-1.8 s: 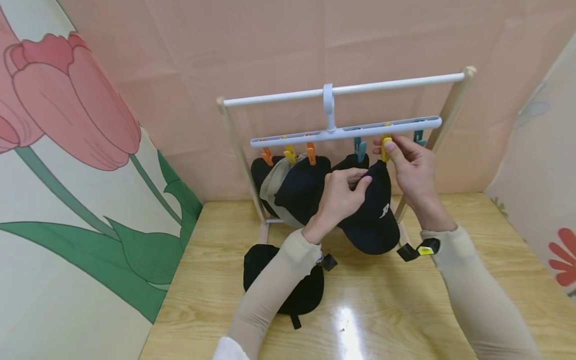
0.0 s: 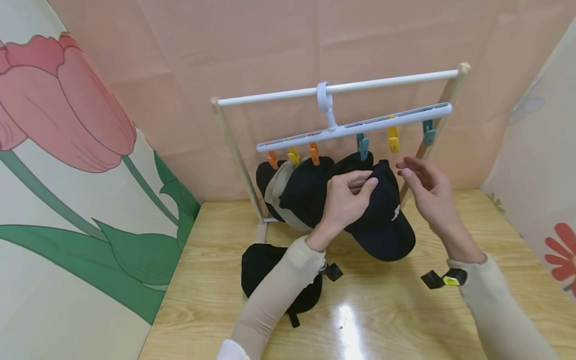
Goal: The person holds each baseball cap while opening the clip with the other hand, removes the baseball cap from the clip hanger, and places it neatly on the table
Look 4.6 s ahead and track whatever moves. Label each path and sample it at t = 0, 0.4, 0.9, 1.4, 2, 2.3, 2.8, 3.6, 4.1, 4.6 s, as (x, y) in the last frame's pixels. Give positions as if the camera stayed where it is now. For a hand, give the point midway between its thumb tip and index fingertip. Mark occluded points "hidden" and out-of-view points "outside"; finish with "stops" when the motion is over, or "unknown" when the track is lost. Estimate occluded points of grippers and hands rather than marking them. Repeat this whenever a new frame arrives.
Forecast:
navy baseball cap with white logo: (382, 216) (383, 218) (387, 219) (387, 224) (395, 223) (397, 226) (400, 232) (413, 240) (423, 247) (417, 254)
left hand: (388, 177) (387, 178) (394, 180) (395, 187) (406, 190) (409, 190) (408, 197) (409, 196) (409, 201) (397, 213)
right hand: (414, 165) (424, 182) (432, 209) (426, 235) (429, 234) (432, 234) (438, 238) (452, 238) (463, 239) (454, 241)

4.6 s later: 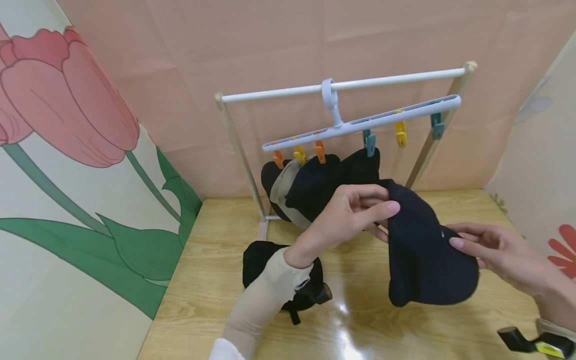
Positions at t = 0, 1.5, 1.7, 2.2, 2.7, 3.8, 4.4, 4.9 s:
navy baseball cap with white logo: (426, 250) (372, 257) (370, 256) (357, 255) (340, 255) (327, 258) (317, 259) (315, 261)
left hand: (406, 211) (344, 229) (343, 230) (331, 229) (320, 230) (304, 235) (296, 239) (293, 243)
right hand: (460, 235) (418, 240) (417, 237) (405, 240) (391, 243) (377, 255) (368, 256) (364, 256)

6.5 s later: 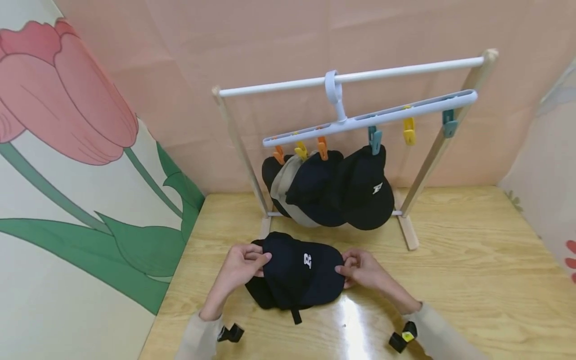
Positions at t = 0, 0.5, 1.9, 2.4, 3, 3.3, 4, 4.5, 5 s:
navy baseball cap with white logo: (300, 271) (299, 274) (304, 282) stops
left hand: (279, 255) (279, 262) (276, 250) (285, 240) (302, 227) (309, 217) (332, 196) (344, 181) (354, 170)
right hand: (348, 265) (349, 270) (364, 254) (378, 235) (389, 213) (394, 201) (395, 176) (395, 158) (393, 149)

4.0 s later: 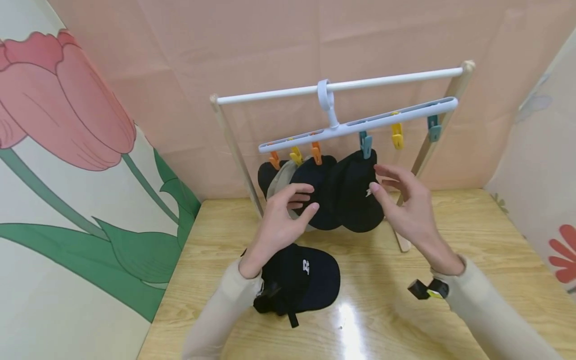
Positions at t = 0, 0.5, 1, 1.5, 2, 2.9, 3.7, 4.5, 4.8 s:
left hand: (326, 198) (337, 184) (346, 173) (353, 165) (359, 159) stops
right hand: (385, 178) (385, 161) (383, 153) (378, 140) (377, 135) (372, 135) (371, 132) stops

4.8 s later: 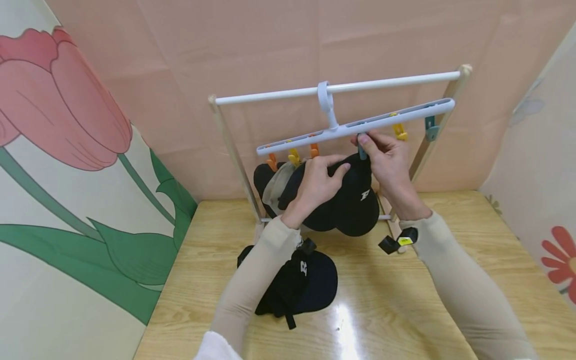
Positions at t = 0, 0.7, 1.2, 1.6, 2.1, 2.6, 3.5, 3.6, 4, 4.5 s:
black baseball cap with white logo: (355, 195) (354, 197) (351, 202) (350, 205) (351, 210) (353, 210) (360, 211) (361, 210) (366, 214) (369, 218)
left hand: (362, 160) (362, 162) (362, 165) (361, 168) (359, 170) (361, 172) (366, 175) (367, 175) (368, 176) (372, 182)
right hand: (368, 132) (367, 133) (368, 132) (368, 132) (368, 134) (369, 141) (387, 163) (389, 166) (400, 179) (413, 194)

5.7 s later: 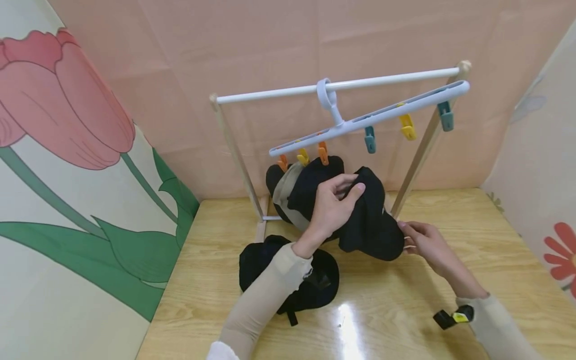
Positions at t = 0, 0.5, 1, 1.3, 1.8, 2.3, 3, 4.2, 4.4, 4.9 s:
black baseball cap with white logo: (371, 219) (374, 223) (379, 232) (380, 236) (374, 243) (369, 249) (356, 255) (339, 258) (339, 259) (335, 260)
left hand: (374, 182) (374, 186) (376, 197) (374, 202) (363, 207) (356, 215) (337, 224) (319, 229) (318, 229) (314, 232)
right hand: (408, 224) (417, 225) (423, 228) (424, 230) (421, 234) (415, 237) (403, 240) (389, 245) (388, 245) (384, 246)

